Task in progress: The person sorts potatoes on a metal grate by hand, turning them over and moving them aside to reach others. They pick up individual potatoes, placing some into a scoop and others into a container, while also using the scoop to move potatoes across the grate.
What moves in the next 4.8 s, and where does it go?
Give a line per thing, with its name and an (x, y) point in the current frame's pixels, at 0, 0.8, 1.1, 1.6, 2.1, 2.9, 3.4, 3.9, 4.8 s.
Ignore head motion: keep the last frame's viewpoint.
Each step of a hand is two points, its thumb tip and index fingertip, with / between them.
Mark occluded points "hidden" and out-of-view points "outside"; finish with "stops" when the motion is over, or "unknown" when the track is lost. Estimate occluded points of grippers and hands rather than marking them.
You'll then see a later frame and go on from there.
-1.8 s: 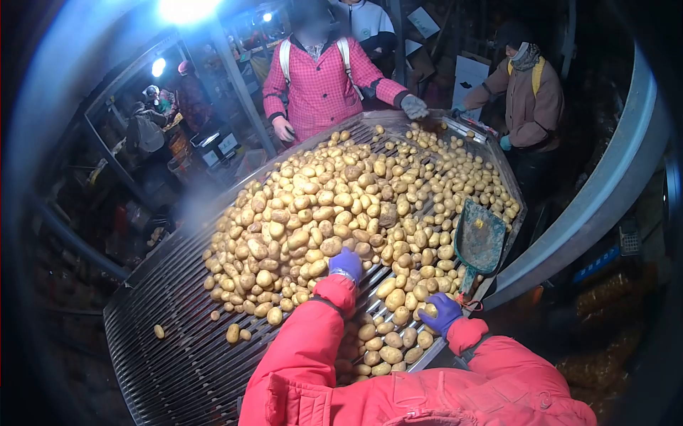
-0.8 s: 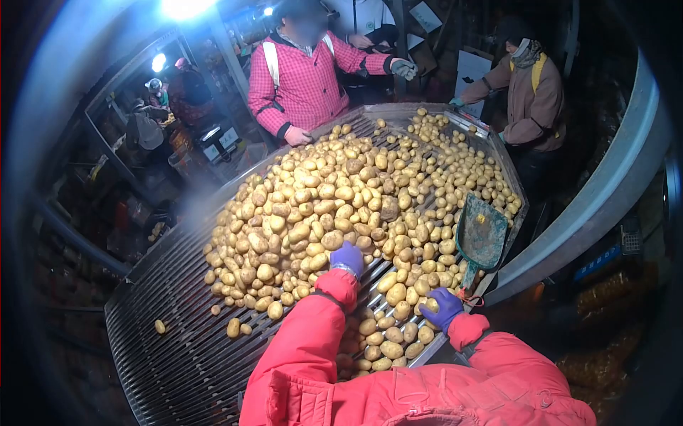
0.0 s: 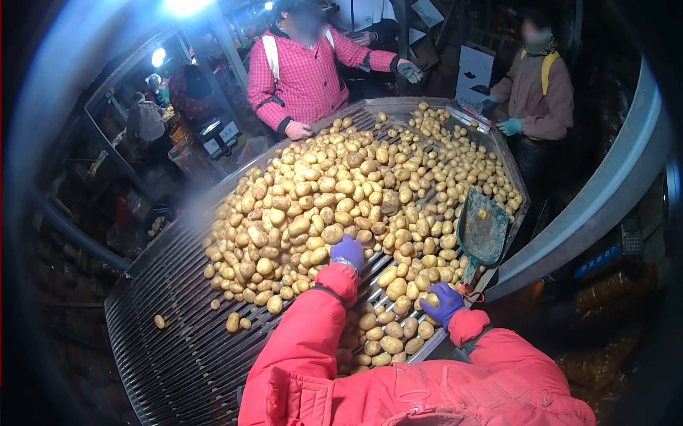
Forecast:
left hand: (356, 249)/(354, 249) (357, 249)/(354, 248) (356, 249)/(354, 248) (357, 248)/(355, 248) (357, 249)/(354, 248) (356, 249)/(354, 247) (356, 249)/(354, 248) (357, 250)/(354, 248) (257, 300)/(264, 287)
right hand: (422, 303)/(430, 291) (422, 303)/(429, 291) (421, 304)/(429, 290) (421, 304)/(430, 290) (421, 303)/(429, 291) (421, 303)/(429, 290) (421, 303)/(429, 290) (422, 303)/(430, 291) (437, 236)/(435, 232)

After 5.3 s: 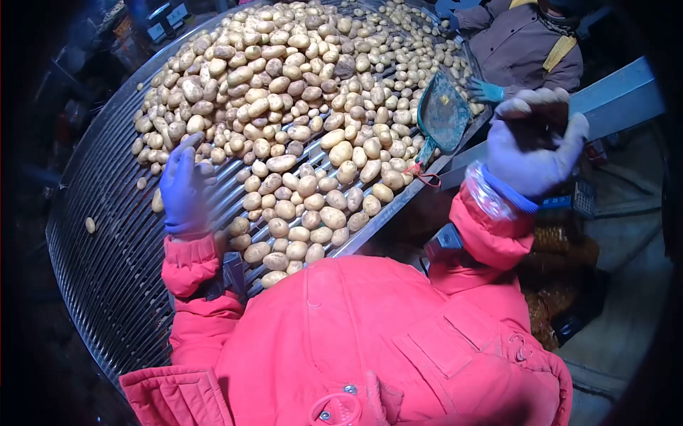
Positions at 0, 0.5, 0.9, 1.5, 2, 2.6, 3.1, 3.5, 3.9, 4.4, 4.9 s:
left hand: (184, 154)/(196, 138) (160, 157)/(174, 132) (157, 161)/(167, 130) (59, 212)/(54, 184) (74, 198)/(73, 179) (78, 202)/(76, 185) (86, 194)/(85, 178) (147, 178)/(155, 173) (228, 253)/(210, 226) (276, 230)/(271, 199) (275, 173)/(271, 150)
right hand: (585, 128)/(568, 103) (661, 272)/(656, 291) unknown

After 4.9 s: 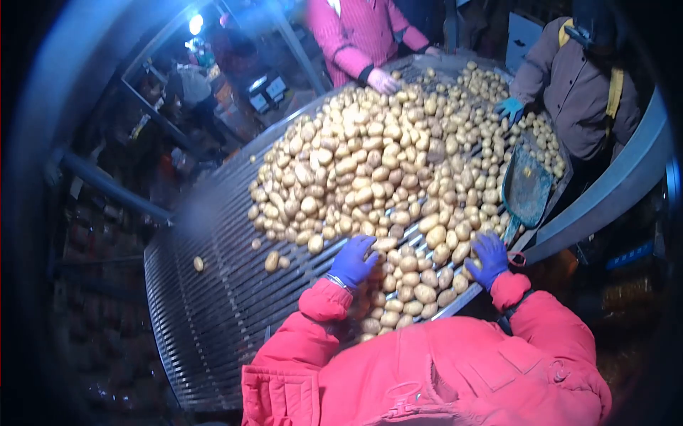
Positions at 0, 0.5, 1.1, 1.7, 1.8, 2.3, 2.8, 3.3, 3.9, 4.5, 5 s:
teal plastic scoop: (526, 189) (526, 189) (526, 189) (526, 189) (526, 189) (526, 189) (526, 189) (436, 226) stops
large brownish potato: hidden hidden hidden hidden hidden hidden hidden hidden (366, 230) (361, 224) (344, 239)
left hand: (377, 255)/(374, 237) (399, 195)/(395, 188) (399, 190)/(396, 187) (399, 189)/(396, 187) (397, 188)/(395, 186) (391, 189)/(392, 184) (391, 186)/(389, 185) (403, 223)/(403, 221) (356, 232)/(362, 219) (331, 221)/(352, 212) (337, 221)/(342, 219)

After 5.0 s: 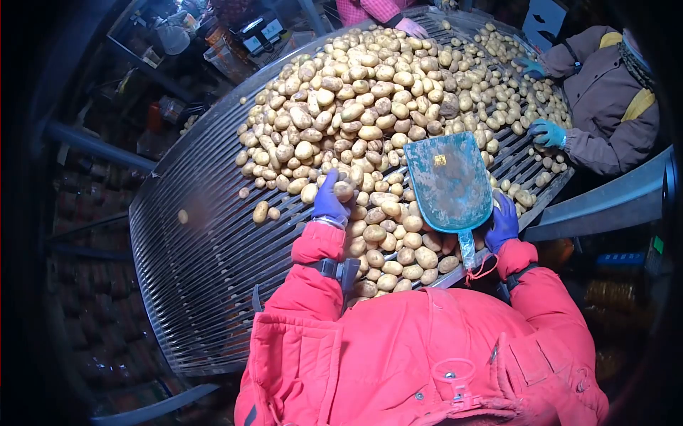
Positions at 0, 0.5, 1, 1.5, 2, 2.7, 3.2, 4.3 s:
handful of yellow potatoes: hidden hidden hidden hidden hidden (394, 176) (345, 170) (517, 300)
left hand: (336, 171)/(342, 169) (396, 167)/(390, 159) (398, 183)/(394, 171) (380, 189)/(379, 178) (370, 127)/(365, 109) (399, 182)/(400, 166) (335, 154)/(353, 143) (513, 293)/(521, 277)
right hand: (492, 222)/(490, 202) (492, 221)/(490, 201) (492, 220)/(490, 200) (491, 219)/(490, 200) (491, 220)/(491, 201) (491, 218)/(490, 200) (491, 218)/(490, 199) (538, 292)/(520, 286)

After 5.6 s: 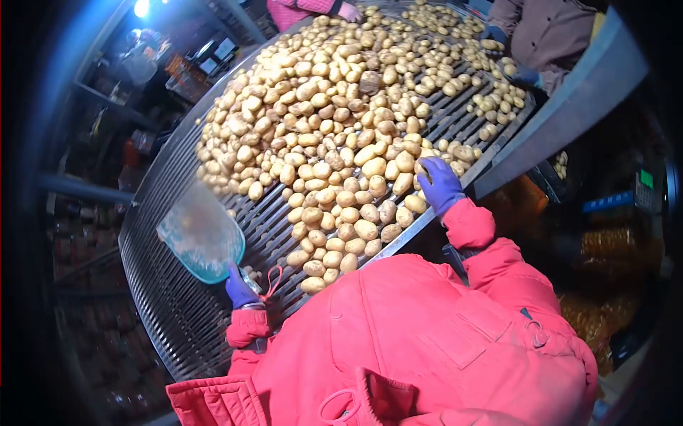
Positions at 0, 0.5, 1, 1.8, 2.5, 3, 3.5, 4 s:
teal plastic scoop: (203, 234) (207, 306) (221, 286) stops
small yellow potato: hidden hidden hidden hidden hidden hidden (353, 120) (342, 143)
left hand: (228, 261)/(245, 264) (248, 318)/(258, 322) (242, 315)/(242, 320) stops
right hand: (423, 178)/(423, 164) (430, 144)/(427, 138) (368, 186)/(367, 175) (410, 111)/(410, 95) (367, 109)/(371, 105) (382, 124)/(387, 117) (352, 127)/(348, 111) (359, 157)/(347, 152)

